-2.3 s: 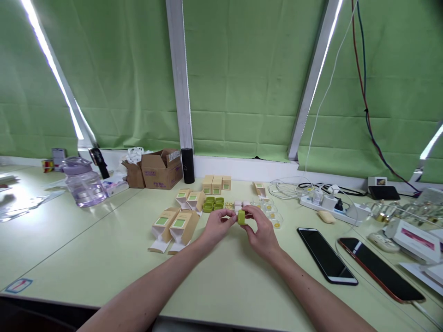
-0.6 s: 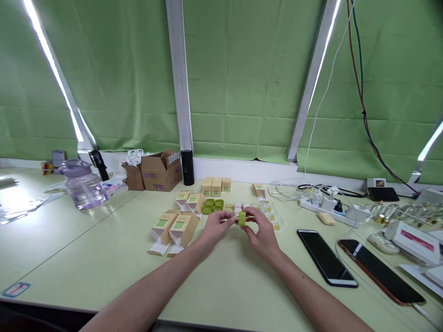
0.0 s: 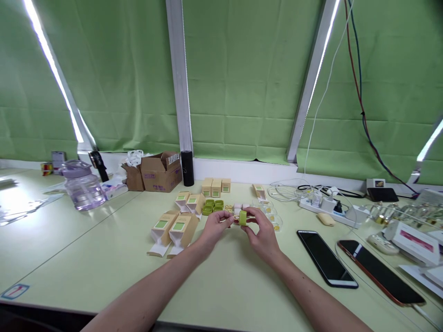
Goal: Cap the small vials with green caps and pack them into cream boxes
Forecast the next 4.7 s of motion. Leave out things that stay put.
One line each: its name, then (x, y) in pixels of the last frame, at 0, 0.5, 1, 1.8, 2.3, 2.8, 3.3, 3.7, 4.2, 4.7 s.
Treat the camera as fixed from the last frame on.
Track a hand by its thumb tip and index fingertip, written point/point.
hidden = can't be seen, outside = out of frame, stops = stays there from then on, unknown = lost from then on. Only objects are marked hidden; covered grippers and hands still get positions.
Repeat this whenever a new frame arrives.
left hand: (238, 218)/(235, 220) (234, 224)/(235, 208) (235, 225)/(239, 209) (236, 225)/(239, 209) (237, 224)/(239, 210) (237, 223)/(239, 209) (233, 220)/(236, 208) (234, 225)/(240, 210) (235, 226)/(244, 216) (236, 223)/(237, 209)
right hand: (245, 224)/(243, 210) (247, 224)/(242, 206) (247, 226)/(238, 217) (246, 225)/(238, 218) (247, 225)/(237, 220) (246, 225)/(237, 220) (247, 219)/(243, 213) (248, 217)/(246, 220) stops

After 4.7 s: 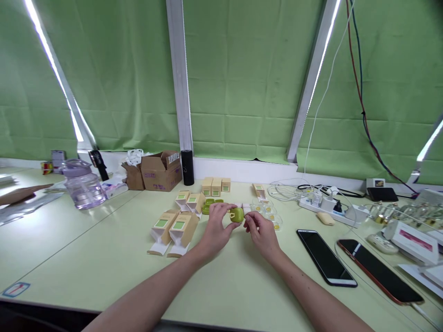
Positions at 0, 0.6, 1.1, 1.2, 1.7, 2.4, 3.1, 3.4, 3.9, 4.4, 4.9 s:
green cap with gold loop: (237, 215) (230, 209) (227, 209) (227, 209) (227, 207) (229, 209) (230, 210) (230, 210) (231, 212) (234, 216) (235, 216)
small white vial: (238, 220) (238, 220) (237, 218) (237, 218) (239, 212) (248, 207) (250, 211) (250, 212) (246, 210) (243, 215) (243, 216)
left hand: (237, 222)/(237, 208) (233, 216)/(228, 203) (232, 216)/(225, 204) (232, 216)/(225, 204) (232, 215)/(224, 202) (234, 218)/(227, 203) (234, 218)/(228, 204) (233, 217)/(227, 204) (232, 220)/(229, 206) (234, 224)/(234, 207) (235, 225)/(236, 208)
right hand: (247, 216)/(244, 222) (247, 222)/(242, 217) (242, 222)/(238, 219) (243, 222)/(238, 218) (243, 216)/(241, 210) (251, 208)/(250, 205) (247, 210)/(249, 207) (248, 210)/(248, 205) (244, 210)/(245, 207) (240, 213)/(238, 211) (240, 213)/(237, 213)

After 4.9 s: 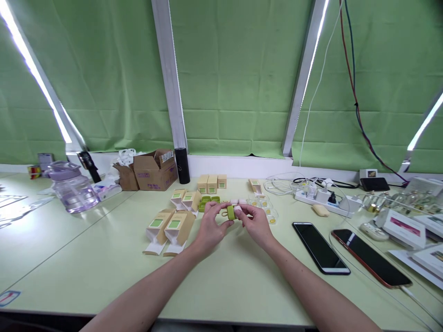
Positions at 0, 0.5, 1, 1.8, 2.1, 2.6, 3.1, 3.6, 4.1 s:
left hand: (231, 221)/(231, 205) (231, 221)/(231, 206) (231, 222)/(231, 207) (231, 219)/(233, 205) (230, 217)/(233, 201) (233, 219)/(234, 200) (229, 212)/(226, 196) (232, 213)/(232, 203) (235, 213)/(231, 205)
right hand: (235, 209)/(232, 209) (236, 208)/(233, 209) (236, 208)/(232, 210) (236, 210)/(233, 206) (236, 209)/(237, 206) (235, 210)/(238, 210) (231, 216)/(235, 205) (233, 221)/(228, 210) (235, 220)/(228, 211)

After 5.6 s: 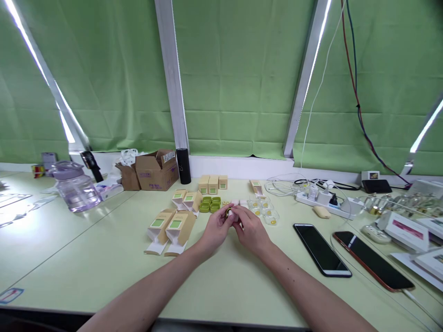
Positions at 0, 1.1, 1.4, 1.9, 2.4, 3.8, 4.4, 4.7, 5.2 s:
green cap with gold loop: (228, 213) (229, 212) (230, 211) (234, 210) (235, 211) (234, 212) (226, 202) (224, 201) (220, 199)
small white vial: (230, 214) (233, 214) (233, 212) (237, 206) (239, 207) (240, 213) (230, 207) (228, 206) (225, 203)
left hand: (236, 214)/(236, 205) (236, 212)/(236, 204) (236, 214)/(235, 203) (228, 208)/(229, 203) (228, 218)/(237, 205) (238, 218)/(233, 207) (225, 202)/(227, 209) (224, 202)/(227, 208) (219, 199)/(223, 207)
right hand: (236, 220)/(228, 209) (235, 222)/(230, 204) (237, 220)/(233, 205) (239, 213)/(239, 203) (241, 206)/(239, 205) (245, 204)/(241, 219) (265, 214)/(269, 213) (263, 222)/(262, 221) (238, 232)/(239, 216)

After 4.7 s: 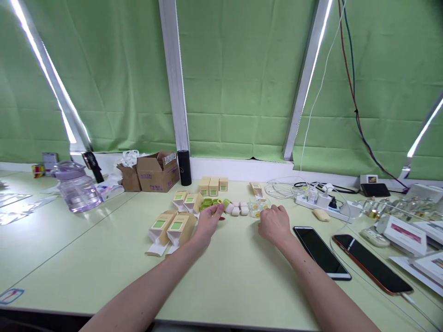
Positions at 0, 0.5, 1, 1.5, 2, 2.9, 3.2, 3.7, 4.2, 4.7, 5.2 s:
green cap with gold loop: (226, 203) (221, 201) (221, 201) (222, 201) (225, 202) (231, 207) stops
small white vial: (230, 208) (226, 205) (225, 205) (226, 205) (229, 207) (234, 213) stops
clear plastic cover with yellow sticker: hidden hidden (241, 211) (244, 213) (240, 213) (239, 217) (238, 218) stops
left hand: (225, 204)/(228, 210) (221, 201)/(224, 209) (219, 201)/(224, 208) (219, 201)/(225, 209) (224, 203)/(229, 209) (231, 207)/(231, 212) stops
right hand: (263, 224)/(263, 223) (239, 234)/(240, 218) (248, 207)/(239, 205) (251, 205)/(240, 203) (239, 213)/(243, 206) (243, 211)/(241, 207) (240, 214)/(240, 208) (239, 216)/(239, 210) stops

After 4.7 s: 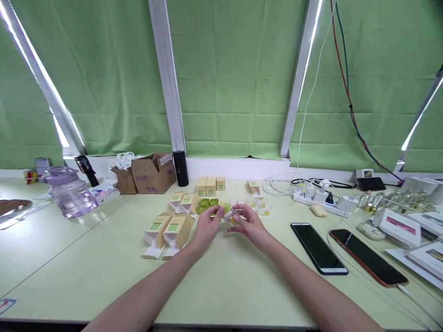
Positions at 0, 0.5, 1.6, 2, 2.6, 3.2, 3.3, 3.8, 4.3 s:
green cap with gold loop: (226, 208) (228, 209) (231, 210) (231, 211) (238, 207) (238, 207) (238, 207) (235, 210) (231, 214)
small white vial: (228, 215) (231, 216) hidden hidden (240, 211) (240, 211) (240, 211) (238, 215) (236, 219)
clear plastic cover with yellow sticker: (233, 219) (231, 219) (232, 219) (233, 219) (240, 211) (240, 211) (240, 211) (240, 214) (237, 220)
left hand: (226, 207)/(227, 213) (229, 209)/(228, 212) (231, 215)/(228, 207) (231, 216)/(229, 209) (230, 214)/(230, 207) (231, 216)/(232, 213) (231, 216)/(232, 212) (233, 216)/(230, 206) (237, 222)/(232, 210)
right hand: (233, 215)/(235, 210) (232, 216)/(235, 210) (234, 213)/(234, 204) (234, 213)/(234, 207) (244, 205)/(241, 205) (245, 204)/(241, 207) (245, 204)/(242, 207) (241, 208)/(241, 204) (235, 216)/(237, 204)

